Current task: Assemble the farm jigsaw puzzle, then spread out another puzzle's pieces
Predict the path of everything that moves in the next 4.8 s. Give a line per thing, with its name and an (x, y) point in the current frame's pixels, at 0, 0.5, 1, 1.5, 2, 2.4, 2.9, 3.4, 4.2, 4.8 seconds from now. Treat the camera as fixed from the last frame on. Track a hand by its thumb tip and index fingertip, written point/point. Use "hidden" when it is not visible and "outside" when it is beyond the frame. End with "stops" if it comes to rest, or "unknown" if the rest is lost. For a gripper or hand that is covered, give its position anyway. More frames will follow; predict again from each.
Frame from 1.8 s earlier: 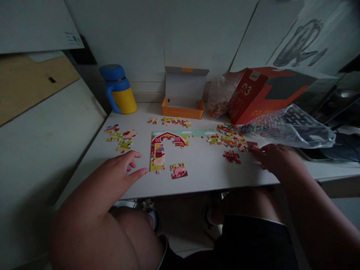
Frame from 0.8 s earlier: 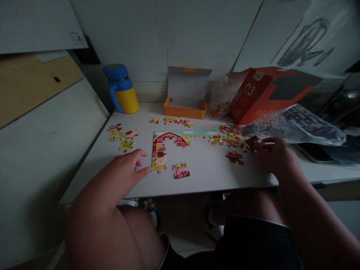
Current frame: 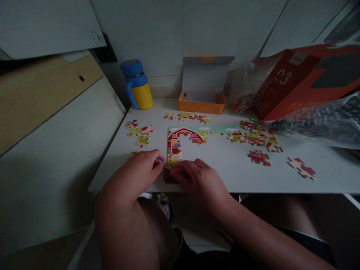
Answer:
pink pig puzzle piece: hidden hidden (195, 167) (194, 168) (194, 168) (194, 170) (194, 178) (188, 178) stops
left hand: (162, 164)/(166, 166) (165, 171)/(169, 170) (171, 171)/(169, 172) (174, 179)/(169, 167) (173, 181)/(173, 165) (175, 168)/(174, 168) (172, 167)/(172, 167) (171, 166)/(171, 167) (174, 181)/(171, 171) (175, 179)/(176, 172)
right hand: (177, 175)/(177, 172) (178, 174)/(180, 177) (198, 174)/(196, 164) (197, 174)/(196, 167) (197, 174)/(196, 169) (197, 176)/(196, 168) (200, 182)/(198, 175) (193, 183)/(192, 174) (195, 184)/(194, 177) (196, 186)/(194, 178)

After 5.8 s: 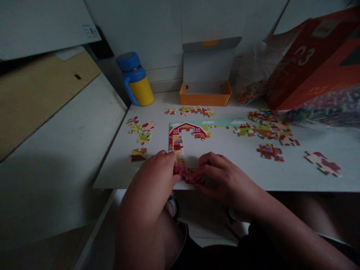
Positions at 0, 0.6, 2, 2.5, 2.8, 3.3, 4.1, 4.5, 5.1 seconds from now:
pink pig puzzle piece: (192, 176) (189, 173) (187, 173) (186, 172) (193, 172) stops
green and brown edge puzzle piece: (139, 154) (139, 154) (139, 154) (139, 154) (139, 154) (138, 156) (202, 161) (205, 167) (208, 169)
left hand: (177, 175)/(177, 168) (178, 176)/(180, 173) (178, 171)/(181, 172) (177, 169)/(177, 170) (140, 161)/(137, 152) (141, 161)/(134, 155) (199, 168)/(200, 162) (192, 172)/(191, 169) (196, 171)/(192, 170)
right hand: (199, 184)/(196, 179) (198, 180)/(193, 175) (200, 182)/(186, 175) (197, 184)/(181, 173) (197, 185)/(181, 172) (201, 185)/(192, 171) (207, 163)/(204, 161) (208, 165)/(206, 166) (203, 167)/(206, 167)

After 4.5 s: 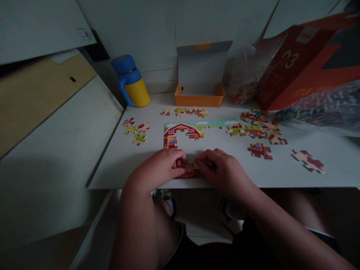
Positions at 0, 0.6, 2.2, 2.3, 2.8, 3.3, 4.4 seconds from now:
green and brown edge puzzle piece: (198, 166) (201, 169) (204, 169) stops
red barn window puzzle piece: (260, 151) (260, 151) (258, 148) (258, 148) (215, 141) (177, 140) (178, 143)
left hand: (186, 171)/(185, 169) (189, 171)/(186, 169) (161, 155)/(162, 150) (166, 154)/(167, 148) (172, 152)/(174, 146) (173, 152)/(174, 150) (176, 147)/(176, 151)
right hand: (200, 164)/(199, 165) (196, 166)/(199, 166) (265, 155)/(265, 148) (263, 155)/(267, 149) (221, 145)/(220, 142) (187, 143)/(184, 138) (185, 144)/(187, 144)

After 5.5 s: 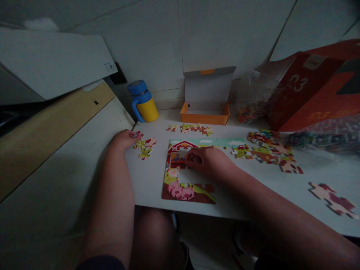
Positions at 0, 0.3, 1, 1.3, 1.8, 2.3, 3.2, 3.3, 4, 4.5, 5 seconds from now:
red barn loft puzzle piece: (136, 135) (148, 137) (188, 145) (188, 147) (186, 147) stops
right hand: (189, 163)/(189, 161) (189, 166)/(189, 161) (196, 147)/(196, 149) (197, 148)/(197, 149) (196, 148)/(197, 150) (193, 155)/(195, 152) (193, 154)/(192, 150) (193, 154)/(191, 149) (193, 154)/(191, 151) (197, 151)/(192, 152) (196, 153)/(195, 156)

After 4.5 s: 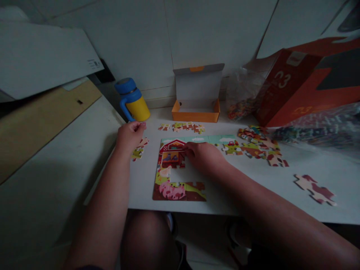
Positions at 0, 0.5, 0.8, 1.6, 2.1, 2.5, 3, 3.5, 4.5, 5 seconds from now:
left hand: (145, 125)/(145, 130) (145, 135)/(138, 139) (146, 136)/(140, 140) (138, 134)/(137, 138) (135, 132)/(135, 136) (138, 133)/(136, 137) (140, 133)/(138, 139) (143, 132)/(143, 134) (140, 131)/(144, 131) (140, 132)/(142, 130)
right hand: (188, 150)/(184, 151) (187, 151)/(187, 154) (187, 152)/(187, 155) (187, 152)/(187, 154) (187, 152)/(187, 154) (186, 151)/(187, 153) (186, 151)/(187, 153) (186, 152)/(187, 153) (204, 140)/(203, 136) unknown

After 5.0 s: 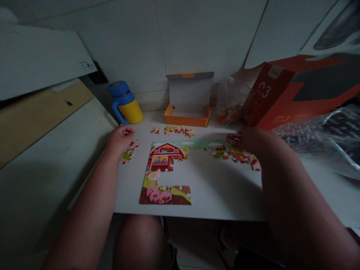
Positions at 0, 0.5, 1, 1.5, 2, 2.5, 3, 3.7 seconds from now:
red barn door puzzle piece: (234, 138) (234, 139) (195, 145) (176, 164) stops
left hand: (132, 135)/(134, 133) (134, 135)/(136, 133) (135, 135)/(136, 134) (137, 136)/(138, 134) (137, 136)/(139, 135) (138, 136)/(139, 135) stops

